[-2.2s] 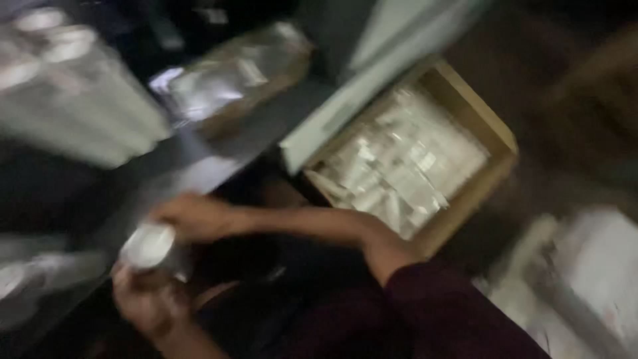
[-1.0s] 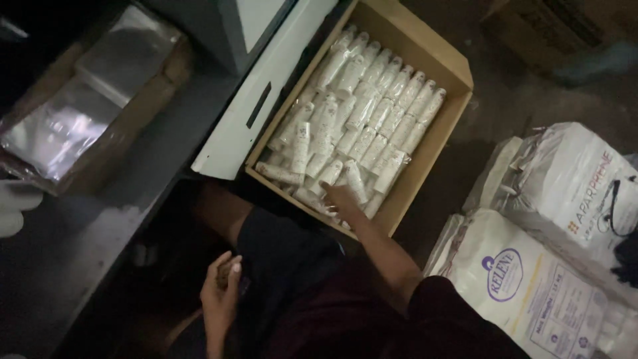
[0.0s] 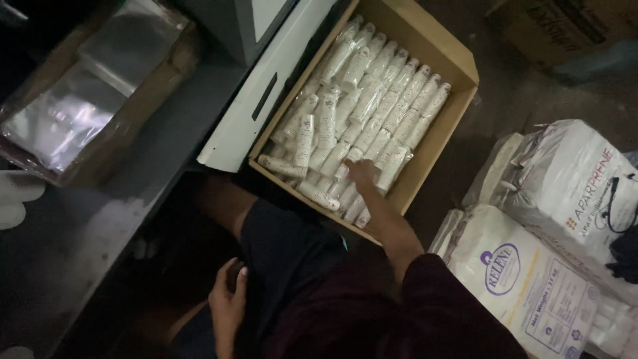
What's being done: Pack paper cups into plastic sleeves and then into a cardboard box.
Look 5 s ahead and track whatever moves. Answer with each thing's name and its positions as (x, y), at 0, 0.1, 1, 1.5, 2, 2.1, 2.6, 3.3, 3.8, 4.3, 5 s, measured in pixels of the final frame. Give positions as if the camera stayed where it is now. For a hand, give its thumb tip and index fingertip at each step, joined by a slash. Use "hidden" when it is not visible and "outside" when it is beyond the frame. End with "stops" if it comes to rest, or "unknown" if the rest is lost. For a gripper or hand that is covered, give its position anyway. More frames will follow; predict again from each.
plastic-sleeved cup stack: (282, 167) (282, 167) (282, 167) (282, 167) (282, 167) (282, 167) (282, 167) (282, 167) (281, 163) (291, 169) (276, 144)
plastic-sleeved cup stack: (304, 141) (304, 141) (304, 141) (304, 141) (304, 141) (304, 141) (304, 130) (373, 190) (384, 187) hidden hidden
plastic-sleeved cup stack: (393, 167) (393, 167) (369, 165) (364, 167) (360, 169) (360, 169) (360, 169) (360, 169) (360, 169) hidden hidden
plastic-sleeved cup stack: (327, 120) (327, 120) (327, 120) (355, 117) (377, 171) (378, 169) (372, 176) (372, 176) (372, 176) hidden hidden
left hand: (244, 267)/(234, 258) (242, 267)/(233, 259) (253, 262)/(243, 256) (254, 261)/(245, 253) (250, 260)/(242, 255) (253, 260)/(244, 254) (251, 261)/(245, 255) (247, 259)/(241, 255) (249, 260)/(245, 254) stops
right hand: (343, 160)/(351, 169) (353, 160)/(363, 164) (353, 165)/(365, 170) (342, 137)/(360, 128) (356, 190)/(361, 195) (351, 180)/(361, 180) (296, 141)/(319, 127) (370, 178)/(371, 174) (301, 170)/(301, 156) (290, 173)/(283, 158) (268, 160)/(277, 164)

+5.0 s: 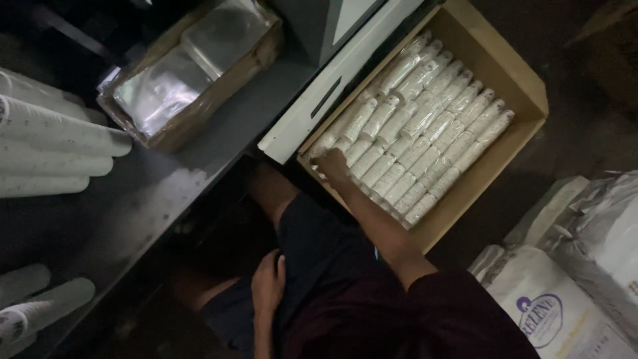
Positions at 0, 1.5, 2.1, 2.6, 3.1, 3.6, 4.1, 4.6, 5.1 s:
plastic-sleeved cup stack: (359, 119) (359, 119) (359, 119) (333, 156) stops
plastic-sleeved cup stack: (380, 118) (380, 118) (380, 118) (380, 118) (380, 118) (380, 118) (393, 121) (336, 155) (348, 170)
right hand: (310, 161)/(318, 166) (328, 172)/(313, 158) (334, 152)/(334, 137) (337, 165)/(338, 139) (349, 173)/(332, 163) (361, 160)/(347, 134) (367, 149)/(356, 124) (336, 169)/(339, 146) (351, 188)/(337, 176)

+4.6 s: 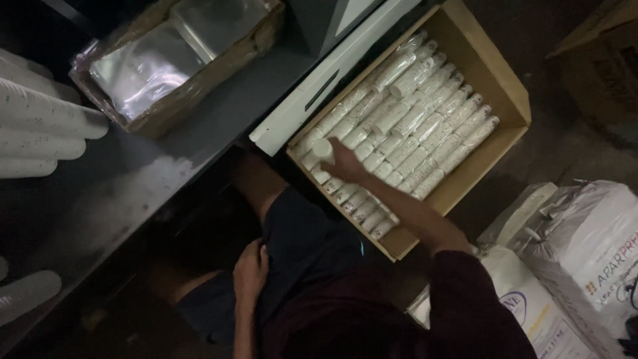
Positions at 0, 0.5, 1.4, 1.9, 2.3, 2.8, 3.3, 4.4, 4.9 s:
plastic-sleeved cup stack: (392, 117) (392, 117) (346, 164) (340, 181) (343, 191) (343, 191) (343, 191) hidden hidden
plastic-sleeved cup stack: (323, 151) (332, 167) (325, 168) (325, 168) (325, 168) (325, 168) (325, 168) hidden hidden
plastic-sleeved cup stack: (411, 120) (411, 120) (411, 120) (411, 120) (411, 120) (391, 170) (363, 198) (352, 195) (352, 195)
plastic-sleeved cup stack: (411, 80) (411, 80) (411, 80) (411, 80) (411, 80) (411, 80) (411, 80) (401, 59) (396, 154)
plastic-sleeved cup stack: (394, 71) (394, 71) (394, 71) (394, 71) (394, 71) (394, 71) (394, 71) (376, 71) (352, 165)
left hand: (262, 247)/(259, 240) (263, 248)/(260, 241) (260, 247)/(258, 241) (261, 248)/(258, 242) (259, 248)/(257, 240) (260, 247)/(257, 239) (262, 244)/(259, 236) (252, 270)/(244, 266) (253, 257)/(247, 255)
right hand: (319, 166)/(323, 144) (333, 185)/(319, 173) (334, 171)/(343, 152) (337, 197)/(324, 185) (353, 166)/(354, 154) (372, 178)/(374, 183) (356, 195)/(356, 207) (353, 91)/(393, 67) (366, 174)/(373, 165)

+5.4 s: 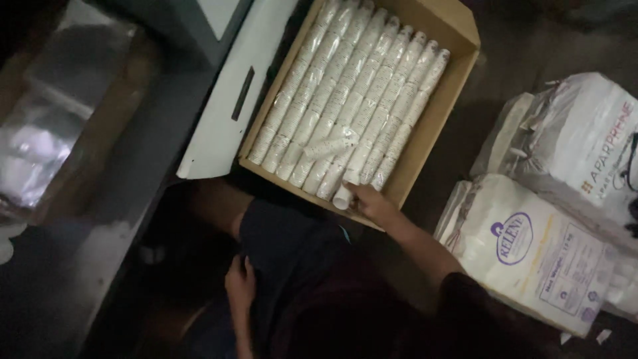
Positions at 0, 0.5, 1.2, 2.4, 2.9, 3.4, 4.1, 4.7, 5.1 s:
plastic-sleeved cup stack: (330, 147) (330, 147) (363, 199) hidden hidden hidden hidden hidden hidden
left hand: (246, 256)/(242, 252) (247, 256)/(245, 252) (247, 254)/(244, 249) (234, 278)/(232, 269) (216, 312)/(216, 304) (219, 289)/(212, 281) outside outside outside
right hand: (345, 182)/(345, 191) (335, 192)/(346, 199) (357, 196)/(354, 192) (332, 199)/(340, 199) unknown

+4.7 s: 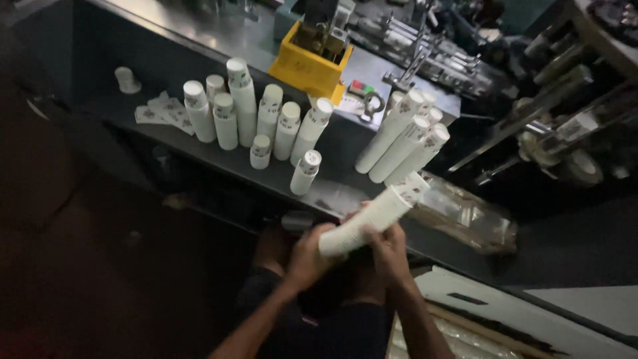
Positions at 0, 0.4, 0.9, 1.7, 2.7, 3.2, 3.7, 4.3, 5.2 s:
stack of white paper cups: (371, 219) (314, 221) (313, 225) (333, 216) (328, 216) (322, 224) (353, 220) (328, 231) (326, 219)
short stack of white paper cups: hidden (361, 171) (334, 182) (335, 178) stops
left hand: (345, 255)/(333, 227) (324, 233)/(317, 227) (323, 237)/(311, 219) (343, 233)/(328, 211) (326, 232)/(317, 209) (321, 240)/(312, 217) (339, 240)/(333, 212) (338, 243)/(329, 218) (339, 231)/(325, 208)
right hand: (377, 222)/(369, 204) (336, 206)/(339, 185) (320, 204)/(330, 186) (336, 184)/(349, 163) (360, 201)/(373, 187) (366, 215)/(363, 191) (340, 244)/(342, 221) (340, 206)/(350, 183) (348, 182)/(360, 170)

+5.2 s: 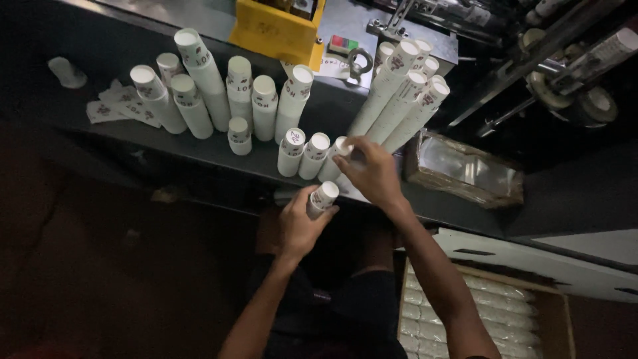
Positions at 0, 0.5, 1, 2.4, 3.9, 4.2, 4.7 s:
stack of white paper cups: (321, 199) (341, 180) (315, 62) hidden hidden hidden hidden
stack of white paper cups: (292, 101) (292, 101) (299, 103) (401, 185) (342, 206) (347, 203) (358, 202)
left hand: (336, 210)/(318, 188) (347, 205)/(317, 165) (325, 209)/(305, 183) (384, 207)/(370, 192) (355, 217)/(350, 192) (358, 214)/(351, 187) (369, 216)/(352, 180)
right hand: (340, 158)/(351, 143) (333, 203)/(336, 171) (299, 78)/(316, 51) (390, 209)/(396, 176) (371, 177)/(381, 149) (366, 177)/(381, 147) (365, 208)/(373, 184)

